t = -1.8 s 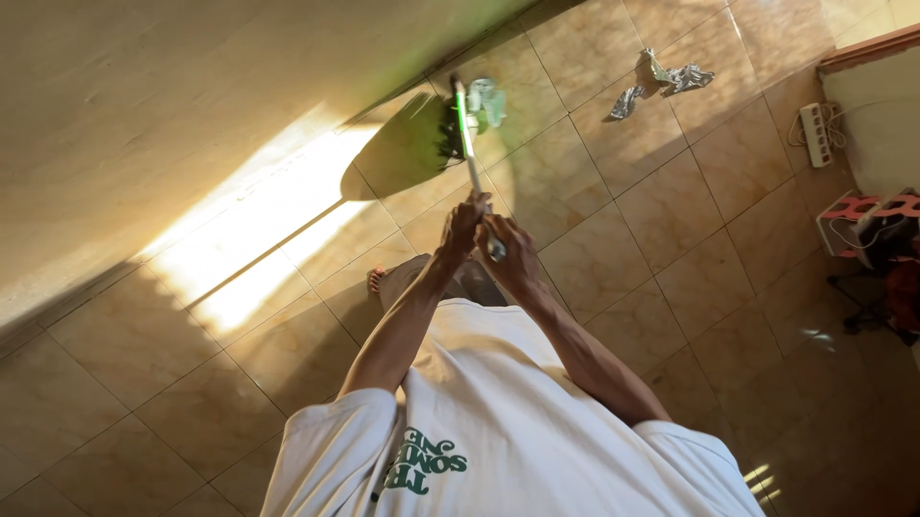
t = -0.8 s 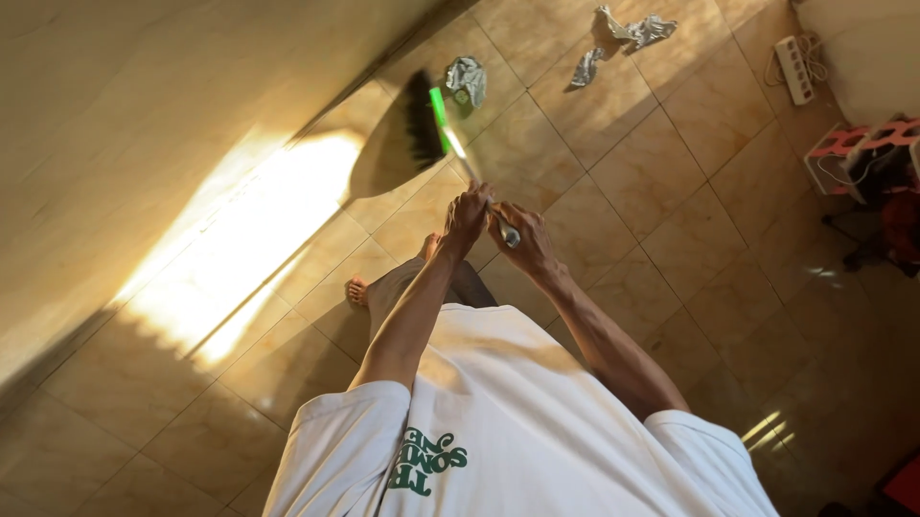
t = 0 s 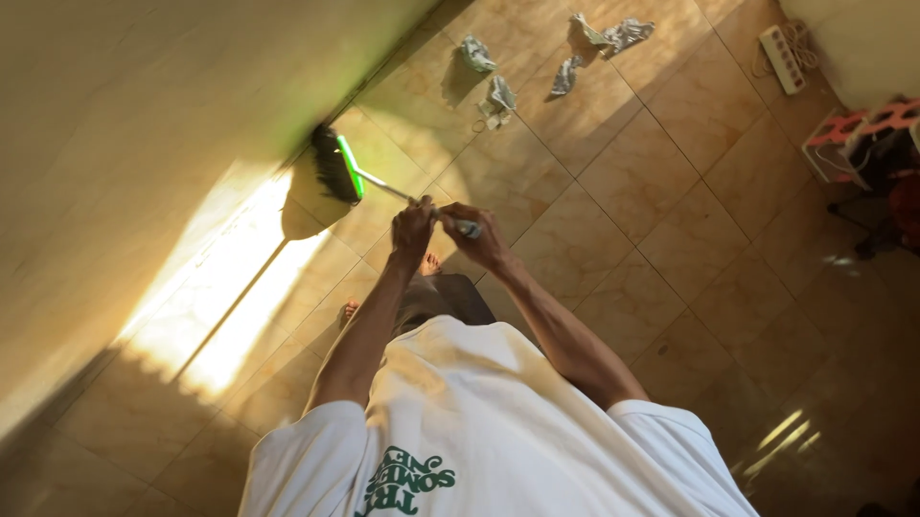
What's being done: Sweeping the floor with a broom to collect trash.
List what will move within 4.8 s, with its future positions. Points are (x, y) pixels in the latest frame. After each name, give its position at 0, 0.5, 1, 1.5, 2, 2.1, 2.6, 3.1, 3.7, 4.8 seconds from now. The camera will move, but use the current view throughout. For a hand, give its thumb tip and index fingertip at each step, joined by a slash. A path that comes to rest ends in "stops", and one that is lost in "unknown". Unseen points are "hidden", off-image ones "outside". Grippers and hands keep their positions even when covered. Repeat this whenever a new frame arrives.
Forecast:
broom with green head: (391, 191) (518, 138) (453, 190) (532, 142) (452, 114) (484, 95) outside outside (680, 129) outside
long crumpled gray plastic scrap: (612, 36) (612, 36) (612, 36) (612, 36) (612, 36) (612, 36) (612, 36) (612, 36) (612, 36) outside
small crumpled gray plastic scrap: (565, 76) (565, 76) (565, 76) (565, 76) (565, 76) (565, 76) (565, 76) (565, 76) (565, 76) outside
crumpled gray plastic wad: (476, 56) (560, 48) (573, 82) (573, 82) (573, 82) (573, 82) (573, 82) (573, 82) (573, 82) outside
crumpled pale plastic scrap: (497, 99) (538, 81) (542, 90) (541, 84) (538, 78) (538, 78) (538, 78) (573, 74) outside outside
left hand: (437, 212)/(428, 204) (516, 190)/(523, 180) (504, 217)/(499, 201) (540, 187)/(539, 175) (478, 164)/(479, 148) (496, 149)/(502, 135) (510, 65)/(523, 51) (587, 70)/(602, 63) (631, 194)/(646, 193) outside
right hand: (442, 219)/(437, 213) (514, 210)/(523, 198) (528, 212)/(524, 205) (530, 224)/(537, 208) (494, 163)/(494, 155) (509, 144)/(511, 138) (550, 29)/(552, 26) (585, 56)/(596, 55) (704, 128)/(699, 139) outside

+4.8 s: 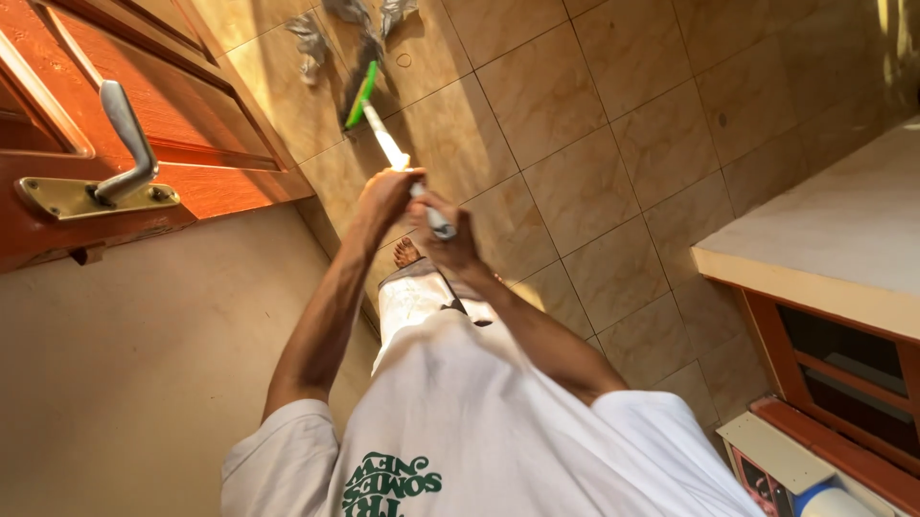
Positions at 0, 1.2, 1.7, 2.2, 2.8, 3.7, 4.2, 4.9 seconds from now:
broom with green head: (388, 146) (572, 93) (546, 70) outside outside outside outside outside
small crumpled gray plastic scrap: (397, 11) outside stops
crumpled gray plastic wad: (352, 11) (348, 30) stops
left hand: (413, 188)/(421, 179) (565, 154)/(575, 140) (535, 122)/(543, 104) (566, 39)/(572, 18) outside outside outside outside
right hand: (416, 208)/(411, 211) (607, 154)/(603, 159) (555, 93)/(554, 96) outside/(590, 3) outside outside outside outside

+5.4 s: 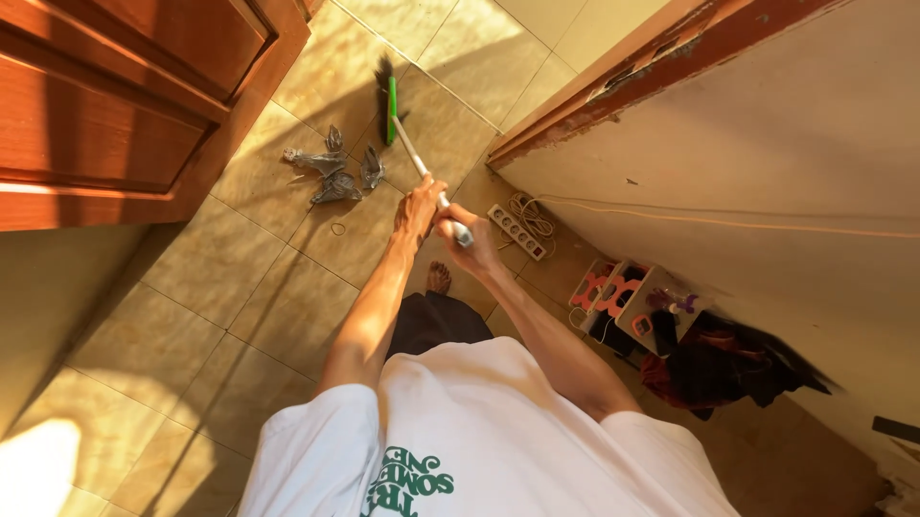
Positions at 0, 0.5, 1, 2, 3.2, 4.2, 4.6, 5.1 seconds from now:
broom with green head: (413, 154) (396, 270) (356, 243) (325, 214) (271, 150) (352, 125) (360, 105) (359, 77)
small crumpled gray plastic scrap: (371, 168) (371, 168) (326, 159) (301, 9) stops
left hand: (439, 199)/(444, 188) (428, 270)/(430, 278) (411, 276)/(413, 263) (371, 191)/(359, 182) (330, 144)/(307, 134) (401, 84)/(379, 78) (392, 94)/(379, 77) (393, 71)/(376, 54)
right hand: (440, 223)/(436, 221) (413, 300)/(411, 304) (397, 305)/(395, 304) (345, 190)/(346, 187) (304, 115)/(308, 124) (388, 46)/(387, 55) (387, 92)/(374, 83) (380, 53)/(373, 49)

